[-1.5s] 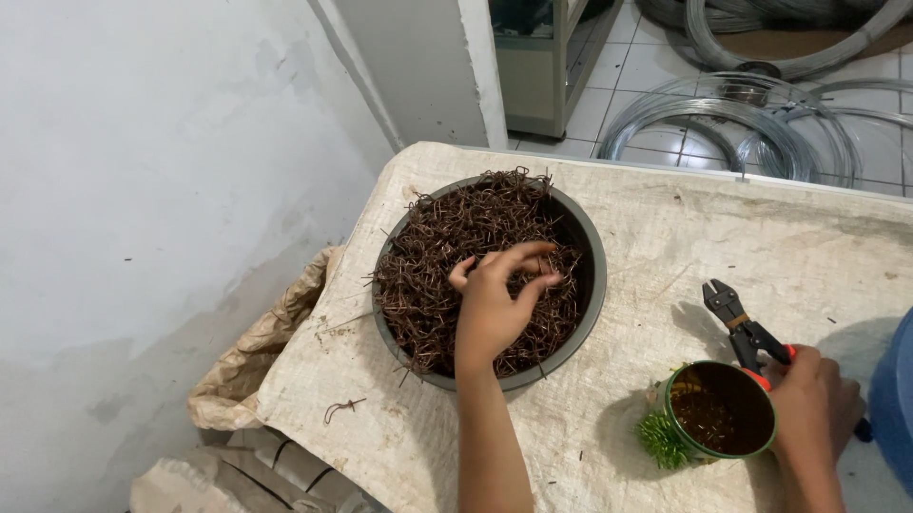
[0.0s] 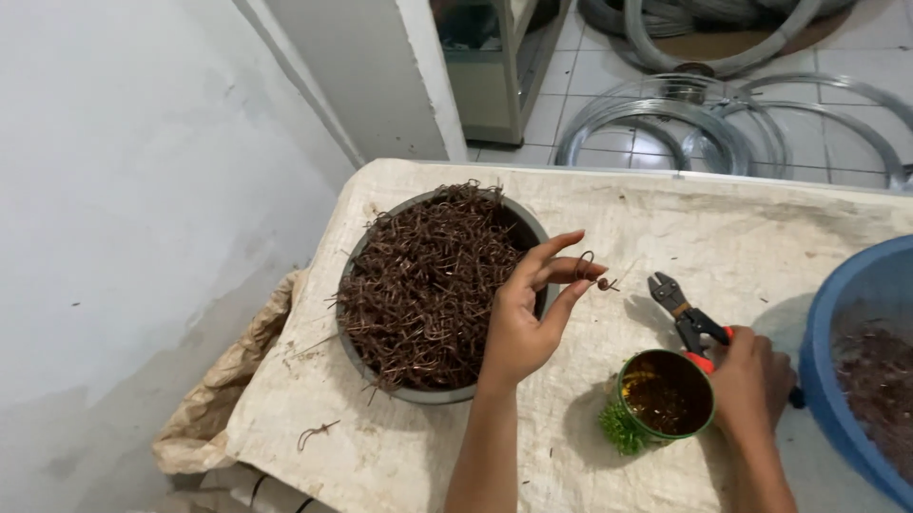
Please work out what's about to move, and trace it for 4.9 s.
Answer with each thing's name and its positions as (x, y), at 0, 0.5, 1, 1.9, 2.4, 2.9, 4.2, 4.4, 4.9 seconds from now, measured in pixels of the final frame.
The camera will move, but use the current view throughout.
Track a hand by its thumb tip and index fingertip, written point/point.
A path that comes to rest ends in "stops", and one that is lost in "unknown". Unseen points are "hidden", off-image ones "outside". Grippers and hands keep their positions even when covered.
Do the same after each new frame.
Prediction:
black cutters with red-orange handles: (699, 332) (697, 331) (698, 329) (763, 384) (774, 470) (761, 476) (782, 466) (780, 454) (759, 439)
small bent rusty wire piece: (596, 275) (606, 278) (621, 288) (660, 318) (733, 383) (731, 372) (748, 375) (755, 369) (727, 365)
left hand: (584, 283)/(581, 237) (598, 289)/(595, 244) (623, 303)/(620, 256) (655, 339)/(664, 301) (723, 401)/(749, 370) (727, 404)/(749, 379) (749, 411)/(784, 404) (742, 401)/(780, 406) (716, 411)/(744, 392)
right hand: (701, 352)/(730, 341) (699, 350)/(730, 343) (708, 347)/(727, 339) (732, 413)/(731, 379) (741, 494)/(726, 466) (725, 498)/(718, 462) (761, 476)/(774, 434) (768, 469)/(777, 428) (745, 449)/(760, 425)

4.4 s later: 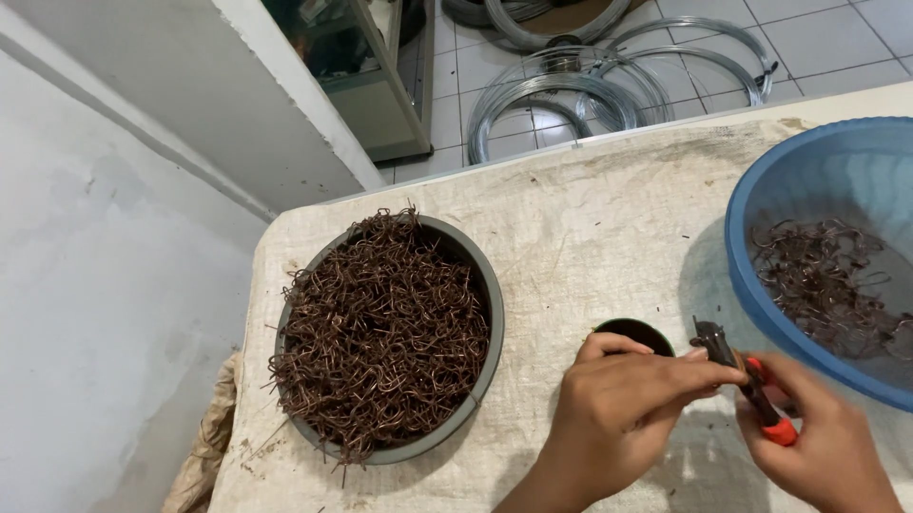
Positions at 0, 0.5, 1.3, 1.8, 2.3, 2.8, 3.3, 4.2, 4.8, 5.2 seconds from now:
black cutters with red-orange handles: (749, 388) (726, 380) (704, 379) (715, 320) (664, 271) (658, 258) (667, 260) stops
small bent rusty wire piece: (699, 338) (673, 339) (636, 330) (644, 325) (678, 352) hidden hidden hidden hidden hidden
left hand: (698, 373)/(734, 372) (678, 388)/(696, 365) (634, 364)/(640, 330) (637, 360)/(641, 329) (687, 374)/(693, 338) (908, 285)/outside (599, 261)/(596, 232) (445, 322)/(441, 298) (447, 321)/(445, 331) (440, 311)/(436, 312)
right hand: (744, 407)/(738, 364) (718, 395)/(723, 366) (698, 407)/(697, 376) (683, 334)/(693, 333) (644, 296)/(645, 293) (644, 282)/(638, 281) (647, 281)/(647, 278) stops

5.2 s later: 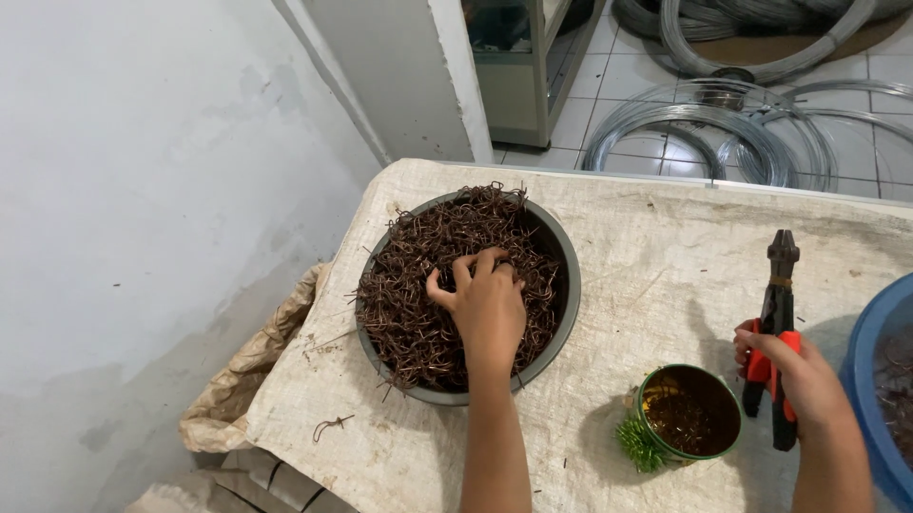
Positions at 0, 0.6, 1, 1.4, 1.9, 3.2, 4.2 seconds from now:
black cutters with red-orange handles: (776, 322) (776, 322) (770, 321) (763, 329) (878, 358) (835, 369) (793, 415)
small bent rusty wire piece: hidden hidden (557, 263) (626, 262) (755, 368) (738, 369) (682, 356)
left hand: (522, 285)/(518, 285) (525, 271)/(522, 263) (550, 281)/(547, 267) (616, 298)/(611, 285) (742, 403)/(735, 385) (713, 358)/(735, 355) (675, 348)/(684, 328)
right hand: (745, 334)/(739, 332) (744, 334)/(741, 331) (739, 337)/(736, 333) (728, 344)/(734, 338) (823, 376)/(800, 340) (840, 407)/(748, 382) (777, 471)/(738, 440)

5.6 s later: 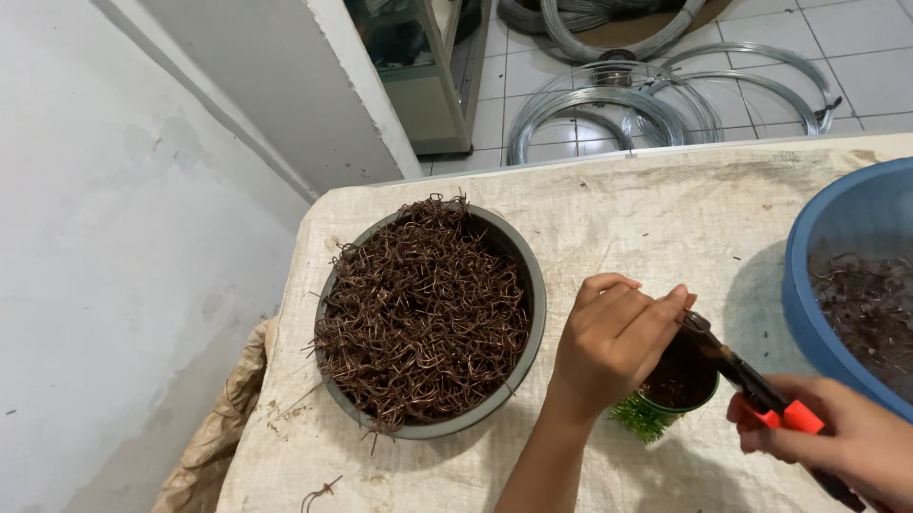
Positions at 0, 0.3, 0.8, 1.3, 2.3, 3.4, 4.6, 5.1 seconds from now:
black cutters with red-orange handles: (756, 389) (756, 387) (763, 380) (755, 384) (751, 379) (746, 386) (716, 299) (658, 290)
small bent rusty wire piece: (690, 319) (695, 318) (703, 320) (696, 319) (690, 319) (707, 331) (710, 314) hidden
left hand: (686, 303)/(682, 297) (684, 305)/(681, 299) (691, 308)/(689, 299) (685, 309)/(684, 298) (684, 304)/(679, 303) (710, 313)/(709, 308) (701, 318)/(714, 294) (888, 295)/outside
right hand: (734, 436)/(736, 429) (757, 429)/(735, 425) (763, 416)/(728, 409) (738, 411)/(733, 416) (722, 422)/(751, 421) (723, 392)/(743, 415) (696, 304)/(679, 313) (723, 294)/(720, 282)

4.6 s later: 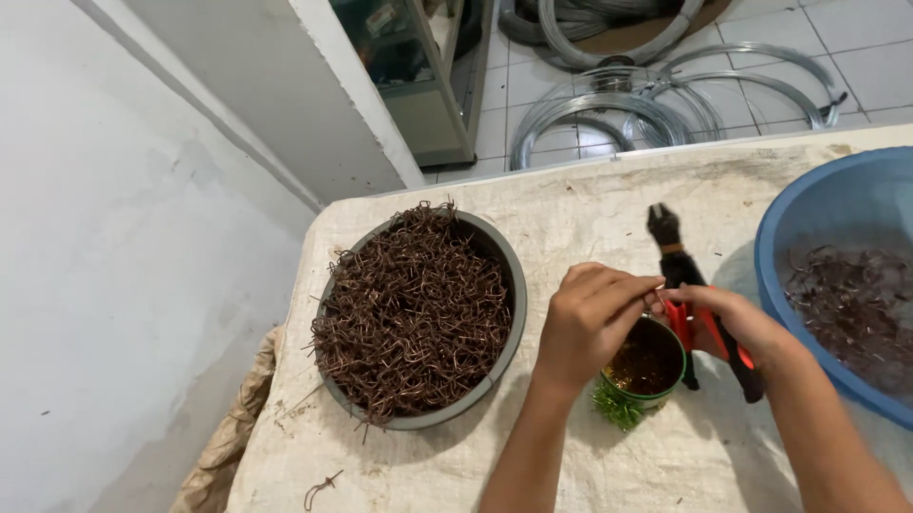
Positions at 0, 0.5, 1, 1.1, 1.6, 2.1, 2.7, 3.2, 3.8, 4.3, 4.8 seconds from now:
black cutters with red-orange handles: (688, 289) (651, 288) (679, 288) (679, 288) (684, 286) (685, 285) (685, 281) (687, 284) (682, 286) (689, 284) (769, 351)
small bent rusty wire piece: hidden hidden hidden hidden hidden (481, 261) (466, 253) (526, 250) (562, 247) (578, 285) (617, 317)
left hand: (651, 301)/(658, 278) (833, 278)/outside (586, 248)/(581, 227) (517, 257)/(506, 243) (480, 285)/(476, 285) (478, 249)/(485, 267) (464, 235)/(470, 259) (514, 238)/(525, 238) (567, 264)/(562, 238) (587, 281)/(568, 260) (624, 306)/(624, 289)
right hand: (669, 295)/(654, 304) (714, 290)/(711, 278) (667, 287)/(653, 308) (667, 285)/(654, 305) (673, 286)/(658, 305) (671, 281)/(657, 301) (672, 276)/(658, 296) (673, 275)/(657, 300) (670, 286)/(654, 299) (664, 288)/(661, 290) (761, 386)/(738, 348)

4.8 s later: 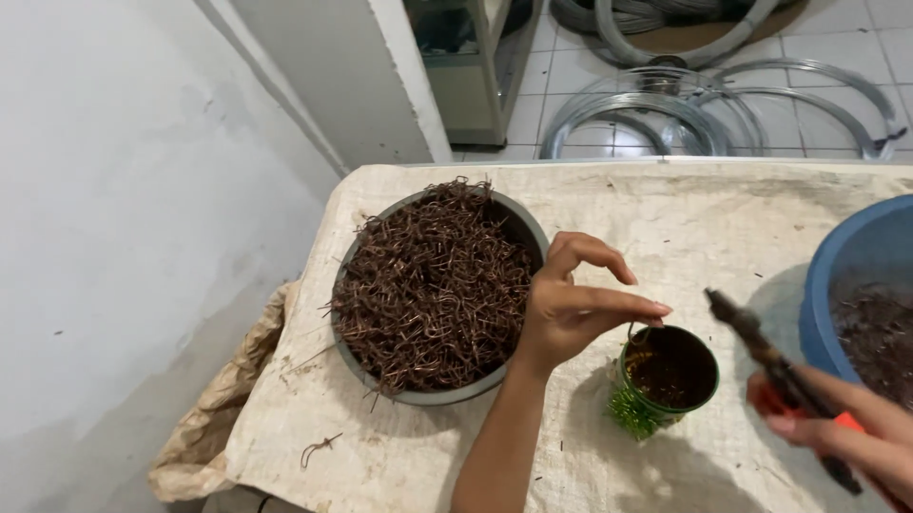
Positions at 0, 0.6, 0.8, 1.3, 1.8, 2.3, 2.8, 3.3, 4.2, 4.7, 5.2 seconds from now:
black cutters with red-orange handles: (787, 385) (759, 411) (755, 415) (757, 420) (766, 432) (757, 426) (739, 441) (730, 424) (724, 408) stops
small bent rusty wire piece: (642, 329) (659, 339) (656, 338) (651, 346) (679, 369) (666, 362) (667, 369) (673, 350) (678, 345) (676, 343) (668, 342)
left hand: (651, 319)/(655, 302) (660, 322)/(673, 317) (657, 321)/(672, 317) (654, 324)/(673, 330) (680, 340)/(699, 348) (671, 339)/(688, 346) (674, 344)/(695, 357) (689, 346)/(706, 305) (755, 437)/(736, 390) (756, 429)/(738, 385) (752, 419)/(735, 390)
right hand: (774, 419)/(754, 376) (736, 443)/(722, 426) (737, 463)/(723, 436) (740, 460)/(733, 448) (740, 457)/(745, 460) (725, 450)/(734, 464) (708, 460)/(719, 473) (694, 444)/(715, 462) (717, 450)/(709, 406) (719, 454)/(731, 401) (699, 457)/(724, 388)

